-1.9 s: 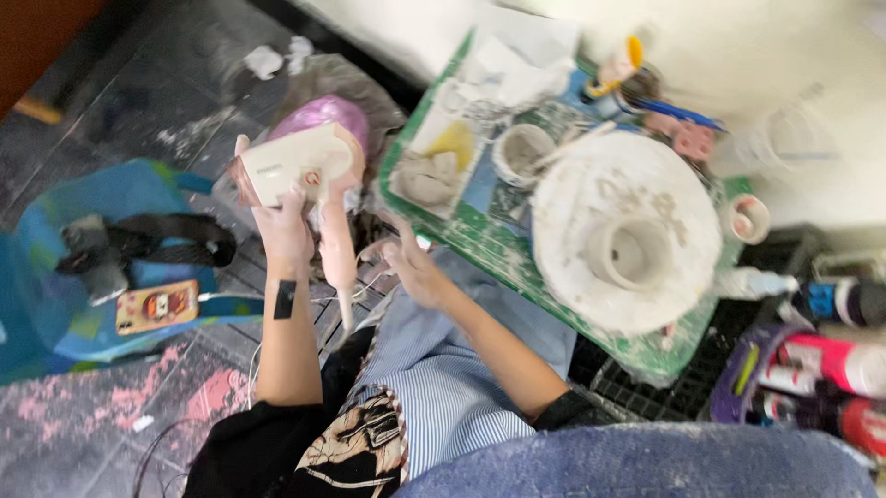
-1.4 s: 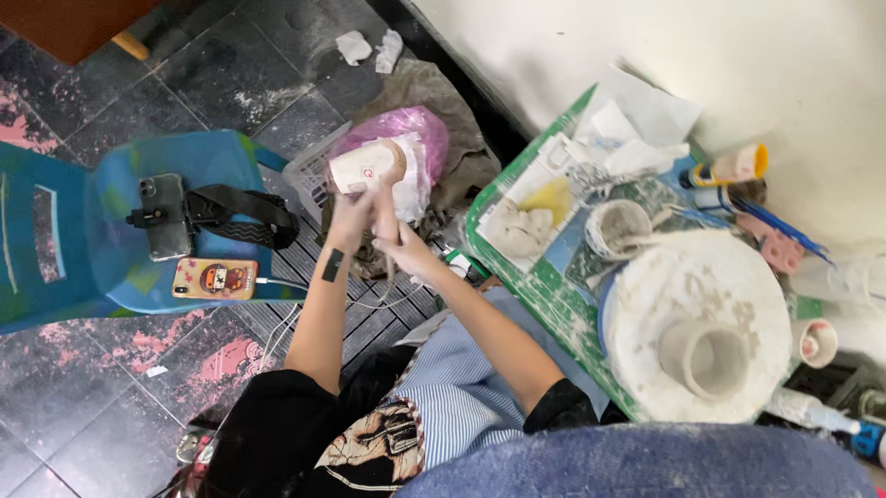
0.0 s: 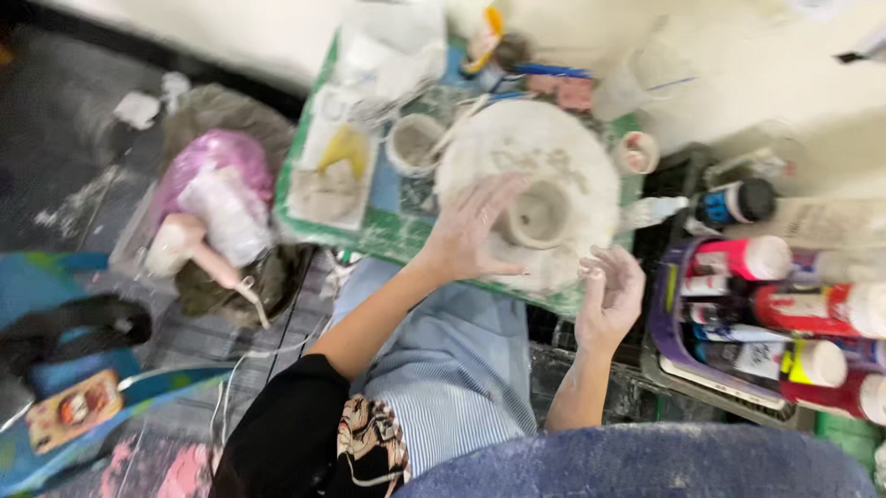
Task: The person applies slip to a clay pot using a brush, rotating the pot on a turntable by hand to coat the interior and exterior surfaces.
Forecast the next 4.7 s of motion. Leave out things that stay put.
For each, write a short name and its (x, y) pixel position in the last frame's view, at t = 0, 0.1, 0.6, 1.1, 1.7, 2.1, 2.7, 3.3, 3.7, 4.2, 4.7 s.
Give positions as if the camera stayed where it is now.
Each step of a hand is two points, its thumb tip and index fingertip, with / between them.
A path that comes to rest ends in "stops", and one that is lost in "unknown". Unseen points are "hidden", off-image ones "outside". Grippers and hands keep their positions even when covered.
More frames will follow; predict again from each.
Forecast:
small gray clay pot: (536, 213) (536, 213) (484, 198) (478, 196) (485, 195) (484, 197) (481, 189) (484, 196) (485, 192) stops
left hand: (521, 271)/(516, 180) (517, 266)/(506, 167) (494, 241)/(455, 154) (491, 248)/(437, 147) (498, 255)/(449, 153) (498, 256)/(448, 151) (487, 264)/(444, 139) (489, 238)/(440, 152) (497, 259)/(442, 151) stops
right hand: (590, 267)/(610, 244) (581, 262)/(601, 236) (506, 223)/(539, 183) (491, 187)/(496, 153) (505, 196)/(509, 173) (491, 179)/(469, 151) (489, 202)/(476, 135) (448, 246)/(487, 195) (486, 257)/(484, 229) (495, 269)/(487, 232) (498, 252)/(493, 213)

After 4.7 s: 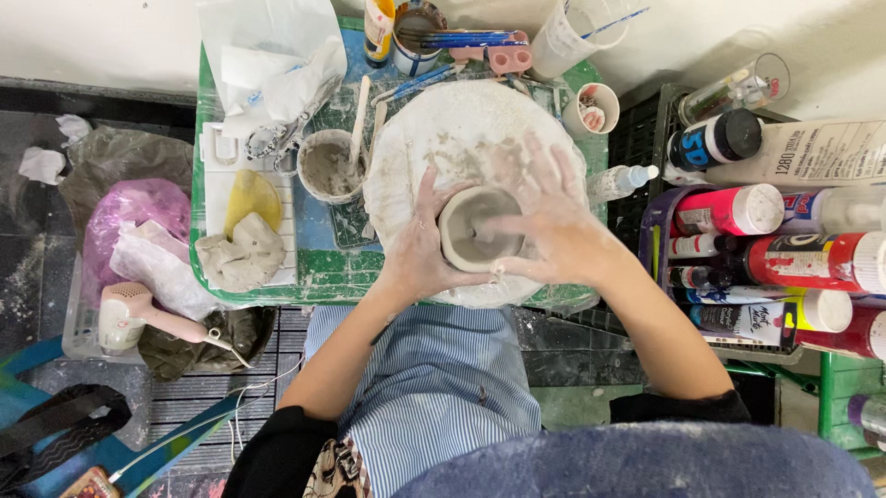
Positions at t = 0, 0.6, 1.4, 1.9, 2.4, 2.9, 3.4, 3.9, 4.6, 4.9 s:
small gray clay pot: (480, 228) (480, 229) (476, 227) (474, 237) (473, 235) (512, 218) stops
left hand: (490, 280)/(426, 167) (491, 281)/(428, 167) (484, 281)/(428, 163) (484, 280)/(444, 186) (485, 281)/(442, 182) (523, 288)/(462, 179) (522, 269)/(491, 152) (518, 272)/(494, 150) stops
right hand: (491, 275)/(484, 232) (479, 249)/(478, 202) (494, 222)/(447, 130) (433, 196)/(376, 183) (452, 198)/(400, 163) (532, 215)/(532, 165) (516, 177)/(490, 133) (536, 217)/(550, 175) (565, 199)/(569, 185) (585, 196)/(586, 185)

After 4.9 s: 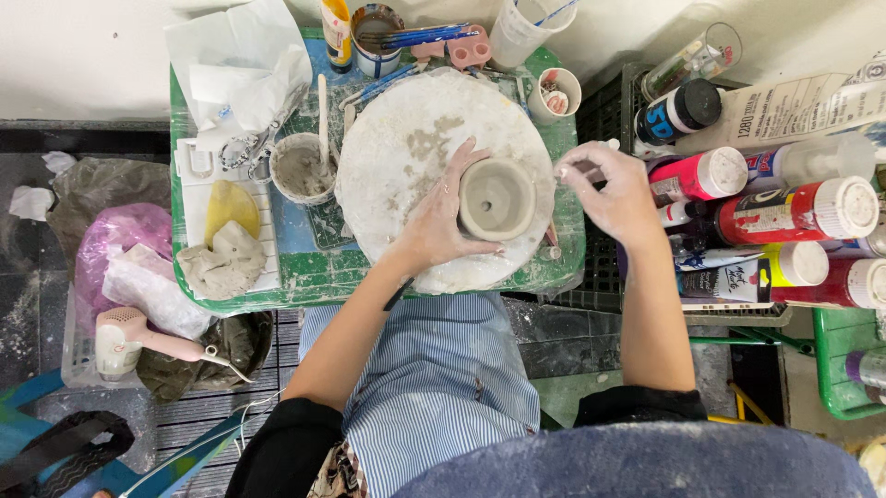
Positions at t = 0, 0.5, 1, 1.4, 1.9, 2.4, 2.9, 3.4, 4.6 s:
lump of gray clay: (221, 263) (221, 263) (221, 263) (205, 265) (200, 273) (241, 282) (313, 274) (374, 131) (374, 134)
left hand: (498, 254)/(468, 139) (500, 254)/(470, 139) (438, 252)/(416, 190) (228, 261)/(203, 241) (235, 275)/(186, 243) (271, 289)/(214, 268) (313, 270)/(305, 259) (392, 142)/(360, 127) (401, 185)/(349, 133)
right hand: (561, 173)/(561, 162) (539, 186)/(550, 174) (517, 215)/(522, 211) (347, 225)/(346, 209) (284, 170)/(286, 166) (250, 280)/(251, 237) (327, 251)/(321, 245) (543, 216)/(530, 220) (445, 147)/(438, 106)

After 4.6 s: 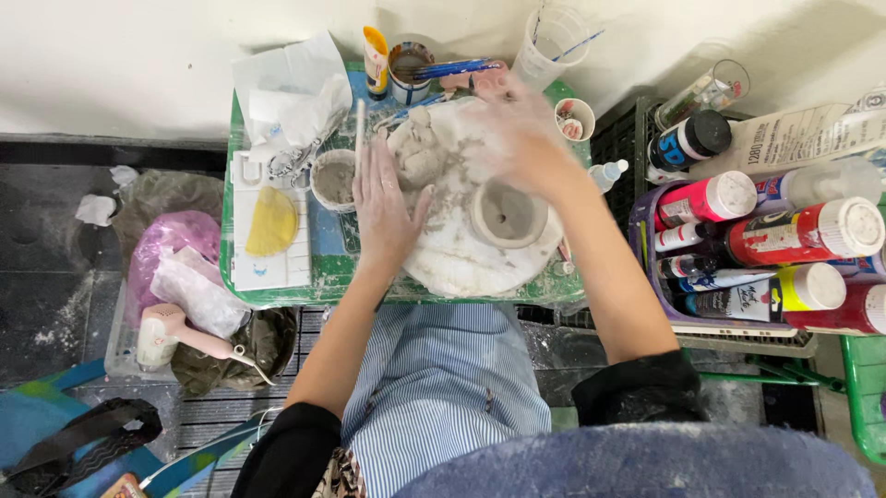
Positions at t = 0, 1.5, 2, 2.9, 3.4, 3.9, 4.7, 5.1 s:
lump of gray clay: (417, 148) (417, 148) (417, 148) (417, 148) (417, 148) (417, 148) (403, 152) (400, 157)
left hand: (430, 192)/(386, 142) (508, 259)/(481, 154) (509, 261)/(479, 154) (508, 259)/(479, 153) (507, 259)/(479, 154) (491, 260)/(460, 168) (248, 227)/(242, 206) (327, 222)/(326, 203)
right hand: (474, 158)/(470, 120) (519, 201)/(508, 150) (522, 183)/(513, 124) (533, 190)/(532, 118) (517, 192)/(521, 149) (570, 201)/(587, 168) (396, 184)/(389, 148) (391, 180)/(394, 118)

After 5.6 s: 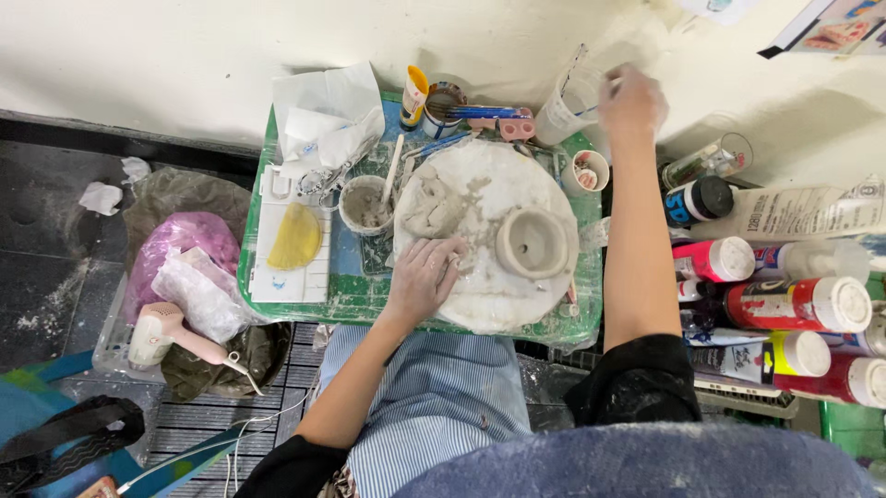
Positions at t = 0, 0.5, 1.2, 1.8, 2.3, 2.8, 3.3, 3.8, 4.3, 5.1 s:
thin blue and white paintbrush: (569, 75) (574, 73) (438, 217) (376, 214) (381, 221) (517, 251) (592, 264) (590, 276) (581, 225) (575, 231)
left hand: (456, 263)/(458, 242) (449, 260)/(451, 230) (376, 237)/(309, 198) (375, 240)/(321, 201) (376, 239)/(322, 201) (372, 233)/(312, 200) (508, 241)/(511, 199) (502, 223)/(516, 199) stops
right hand: (606, 83)/(615, 77) (580, 63)/(588, 55) (475, 216)/(474, 201) (384, 219)/(372, 208) (405, 212)/(394, 202) (549, 246)/(551, 233) (603, 265)/(622, 250) (584, 271)/(593, 253) (581, 230)/(582, 214) (579, 234)/(584, 218)

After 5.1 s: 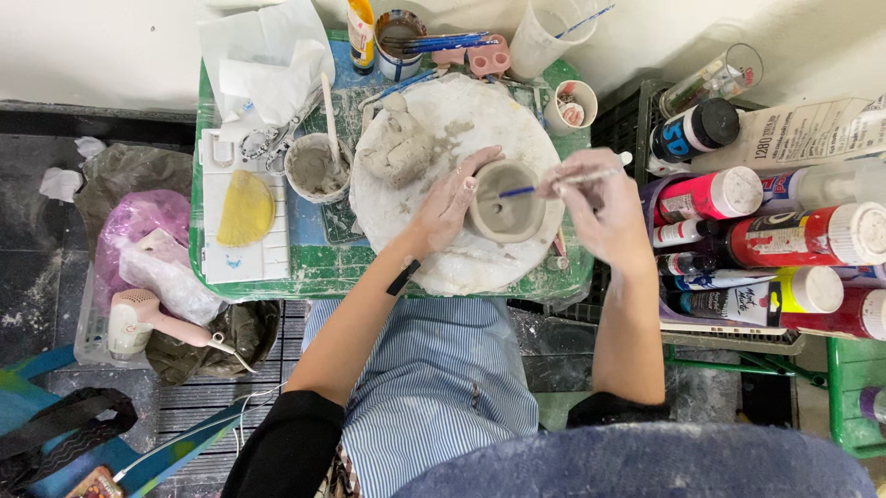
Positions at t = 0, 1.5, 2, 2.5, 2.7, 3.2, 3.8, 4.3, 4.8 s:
small gray clay pot: (507, 201) hidden (508, 202) (508, 199) (510, 200) (477, 217) (449, 204) (445, 197) (445, 194)
thin blue and white paintbrush: (551, 184) (564, 187) (562, 182) (573, 190) (555, 201) (566, 201) (502, 182) (514, 184) (500, 177)
right hand: (562, 185)/(566, 167) (564, 185)/(569, 167) (567, 177)/(574, 160) (576, 185)/(575, 172) (561, 195)/(556, 182) (577, 194)/(577, 178) (509, 183)/(504, 169) (521, 185)/(515, 160) (493, 181)/(491, 156)

